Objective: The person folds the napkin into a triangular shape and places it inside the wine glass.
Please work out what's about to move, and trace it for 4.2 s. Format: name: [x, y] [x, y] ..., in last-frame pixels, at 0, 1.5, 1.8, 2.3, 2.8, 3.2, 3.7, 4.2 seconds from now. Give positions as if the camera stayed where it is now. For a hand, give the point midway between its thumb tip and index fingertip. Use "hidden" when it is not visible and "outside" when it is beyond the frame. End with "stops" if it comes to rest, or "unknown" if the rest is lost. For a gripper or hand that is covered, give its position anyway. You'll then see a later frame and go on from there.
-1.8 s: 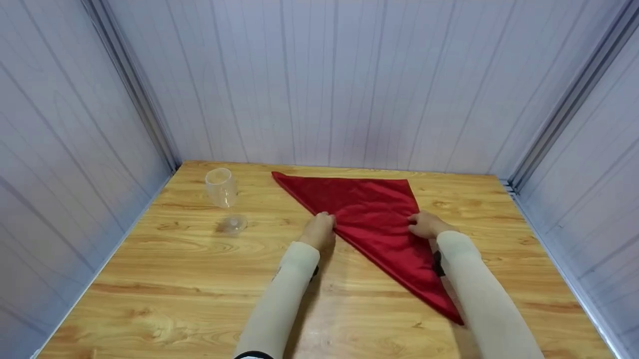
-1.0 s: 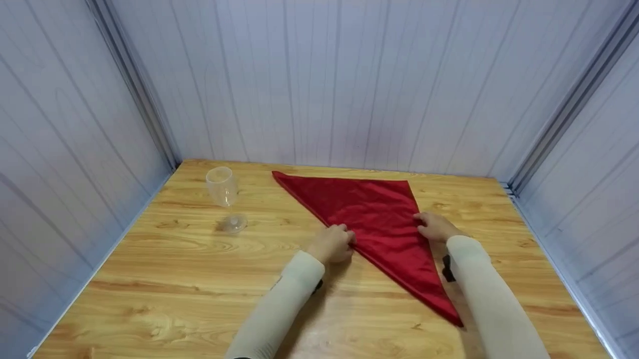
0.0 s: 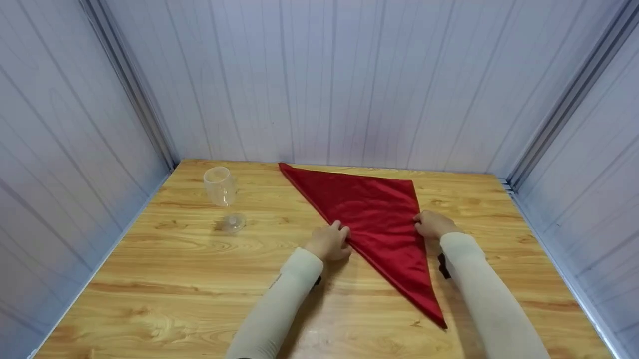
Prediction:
red cloth napkin: [375, 217] [372, 220] [370, 222] [365, 225] stops
left hand: [343, 244] [336, 230] [337, 227] [332, 224] stops
right hand: [411, 220] [408, 226] [406, 230] [403, 236] [401, 241] [408, 223] [416, 219] [421, 232]

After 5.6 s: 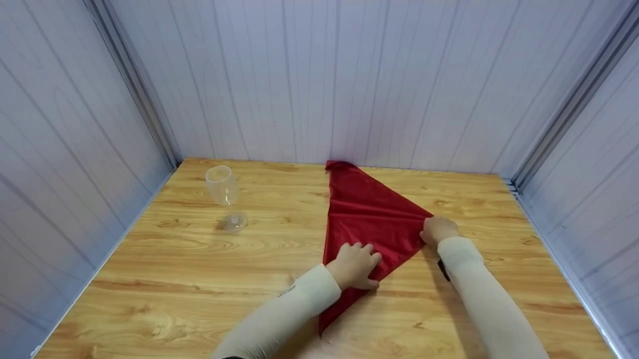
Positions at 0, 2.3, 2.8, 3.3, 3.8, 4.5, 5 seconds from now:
red cloth napkin: [366, 227] [365, 224] [364, 224] [364, 223] [365, 222] [373, 222] [379, 222]
left hand: [373, 271] [336, 248] stops
right hand: [423, 235] [409, 254] [406, 256] [397, 219] [396, 220] [410, 222] [416, 231]

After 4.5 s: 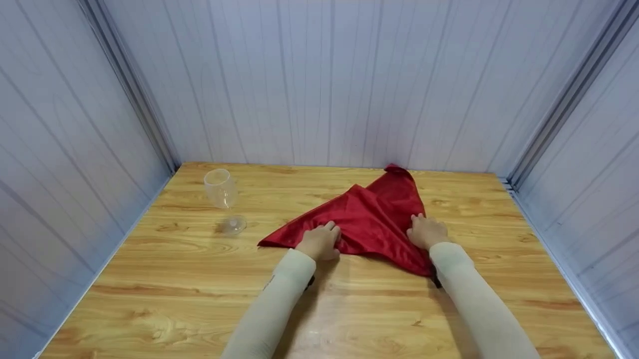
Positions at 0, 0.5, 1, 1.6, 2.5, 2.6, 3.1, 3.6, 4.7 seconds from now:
red cloth napkin: [371, 222] [377, 221] [379, 222] [377, 229] [376, 230] [376, 231] [376, 232] [372, 234] [371, 236]
left hand: [333, 246] [333, 245] [336, 241] [333, 230] [333, 236] [333, 237] [331, 236] [326, 236] [322, 237]
right hand: [408, 221] [414, 231] [415, 230] [412, 234] [424, 222] [425, 221] [425, 225] [422, 232] [420, 237]

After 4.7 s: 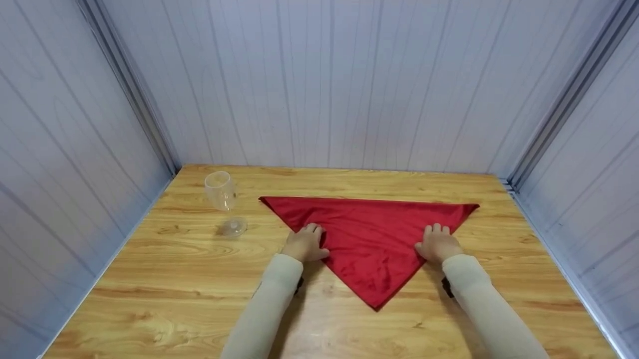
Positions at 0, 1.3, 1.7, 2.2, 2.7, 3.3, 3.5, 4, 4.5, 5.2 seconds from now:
left hand: [322, 239] [348, 277] [360, 291] [363, 300] [365, 302] [370, 297] [369, 300] [366, 296] [369, 300] [364, 293]
right hand: [421, 238] [395, 261] [384, 284] [382, 299] [381, 297] [380, 301] [377, 301] [377, 298] [378, 295] [373, 297]

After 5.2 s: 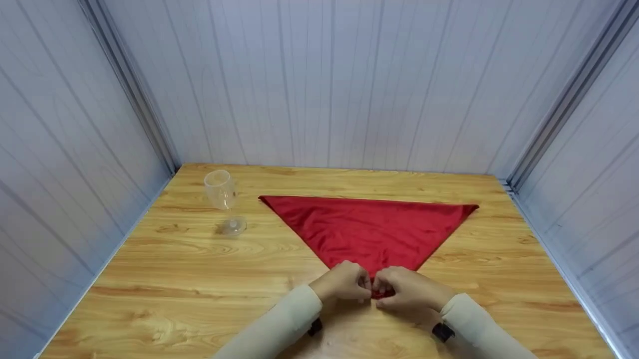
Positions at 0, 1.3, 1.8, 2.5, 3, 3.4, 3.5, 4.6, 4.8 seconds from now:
left hand: [364, 293] [366, 285] [361, 283] [364, 286] [361, 281] [359, 278] stops
right hand: [373, 297] [376, 286] [377, 283] [376, 282] [377, 286] [378, 285] [379, 284] [380, 273] [377, 272]

